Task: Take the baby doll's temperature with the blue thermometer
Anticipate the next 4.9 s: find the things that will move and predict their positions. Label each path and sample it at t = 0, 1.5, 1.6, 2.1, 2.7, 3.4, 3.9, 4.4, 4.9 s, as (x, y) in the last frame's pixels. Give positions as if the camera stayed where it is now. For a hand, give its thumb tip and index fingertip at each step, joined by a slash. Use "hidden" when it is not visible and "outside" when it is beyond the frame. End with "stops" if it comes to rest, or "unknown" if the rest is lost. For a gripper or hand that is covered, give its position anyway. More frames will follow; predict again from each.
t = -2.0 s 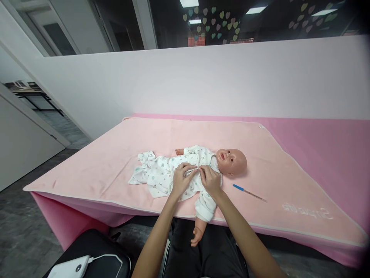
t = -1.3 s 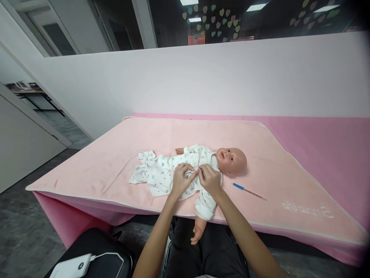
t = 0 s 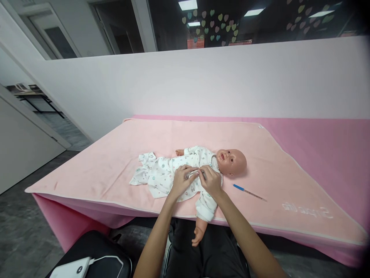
left hand: (198, 173)/(200, 169) (196, 172)/(199, 169) (196, 172)/(199, 169) (197, 173)/(198, 170) (197, 172)/(198, 170) (197, 174)/(199, 169) (196, 172)/(198, 170) (195, 174)/(195, 173) (192, 170)/(191, 165)

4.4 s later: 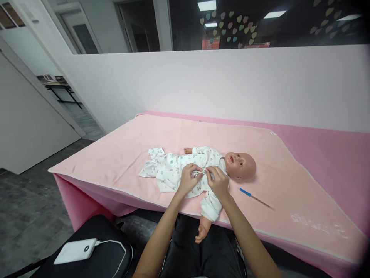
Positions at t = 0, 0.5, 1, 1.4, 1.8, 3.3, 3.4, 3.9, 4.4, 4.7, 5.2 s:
left hand: (202, 173)/(203, 172) (200, 168)/(199, 164) (194, 179)/(192, 169) (186, 174)/(189, 170) (187, 175)/(192, 170) (192, 176)/(193, 171) (193, 176)/(193, 170) (192, 176)/(192, 172) (192, 176)/(193, 172) (191, 176)/(193, 172) (189, 179)/(193, 181)
right hand: (208, 171)/(207, 170) (205, 174)/(205, 171) (207, 172)/(207, 168) (195, 174)/(193, 173) (197, 175)/(194, 173) stops

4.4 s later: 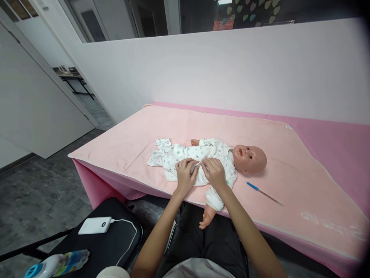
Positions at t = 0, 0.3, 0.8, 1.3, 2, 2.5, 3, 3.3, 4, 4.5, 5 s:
blue thermometer: (264, 193) (264, 193) (264, 193) (264, 193) (264, 193) (264, 193) (263, 193) (272, 193) (266, 187) (256, 189) (305, 201)
left hand: (198, 166)/(199, 163) (197, 166)/(198, 163) (194, 169)/(198, 171) (198, 169)/(198, 161) (193, 166)/(195, 163) (200, 167)/(199, 161) (194, 165)/(194, 163) stops
right hand: (202, 164)/(202, 164) (202, 164)/(202, 164) (202, 164)/(202, 165) (203, 164)/(202, 165) (204, 165)/(204, 166) (206, 163)/(204, 162) (268, 199)/(272, 194) (286, 202)/(283, 204) (272, 177)/(283, 202) (272, 175)/(280, 199) (271, 173)/(280, 198)

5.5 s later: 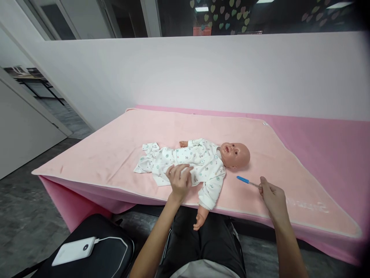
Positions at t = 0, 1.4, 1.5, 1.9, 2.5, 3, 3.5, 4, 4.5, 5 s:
blue thermometer: (253, 184) (243, 178) stops
left hand: (189, 170)/(193, 167) (214, 160)/(216, 160) (214, 160)/(217, 161) (208, 158)/(209, 163) (210, 158)/(210, 162) (210, 158)/(210, 162) (209, 160)/(211, 165) (201, 162)/(202, 157) (200, 163)/(201, 162) (200, 162)/(202, 160)
right hand: (261, 178)/(262, 193) (252, 178)/(254, 180) (250, 177)/(250, 174) (213, 158)/(207, 153) (214, 157)/(211, 154) (214, 157)/(211, 155) (215, 157)/(211, 157) (218, 158)/(214, 153) (206, 165)/(201, 158) (203, 162)/(201, 160)

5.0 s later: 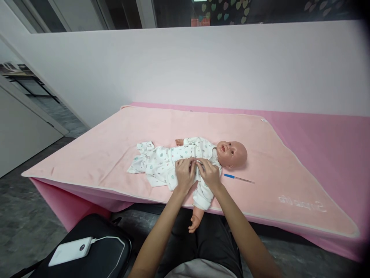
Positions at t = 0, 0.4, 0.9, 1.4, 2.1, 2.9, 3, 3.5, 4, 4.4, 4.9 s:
blue thermometer: (239, 178) (239, 178) (239, 178) (239, 178) (239, 178) (239, 178) (239, 178) (239, 178) (243, 173) (223, 152) hidden
left hand: (194, 162)/(197, 161) (194, 164)/(197, 162) (182, 168)/(184, 166) (182, 167)/(184, 162) (184, 166)/(185, 164) (170, 167)/(173, 163) (167, 166)/(169, 161) (203, 154)/(203, 156) (190, 135)/(189, 136) (205, 128)/(203, 128) (202, 148)/(203, 145)
right hand: (198, 163)/(196, 160) (199, 163)/(196, 161) (201, 163)/(197, 162) (201, 163)/(198, 161) (202, 163)/(199, 161) (234, 172)/(229, 165) (242, 175)/(238, 167) (253, 182)/(250, 178) (257, 180)/(254, 177) (235, 155)/(231, 152) (201, 146)/(199, 152)

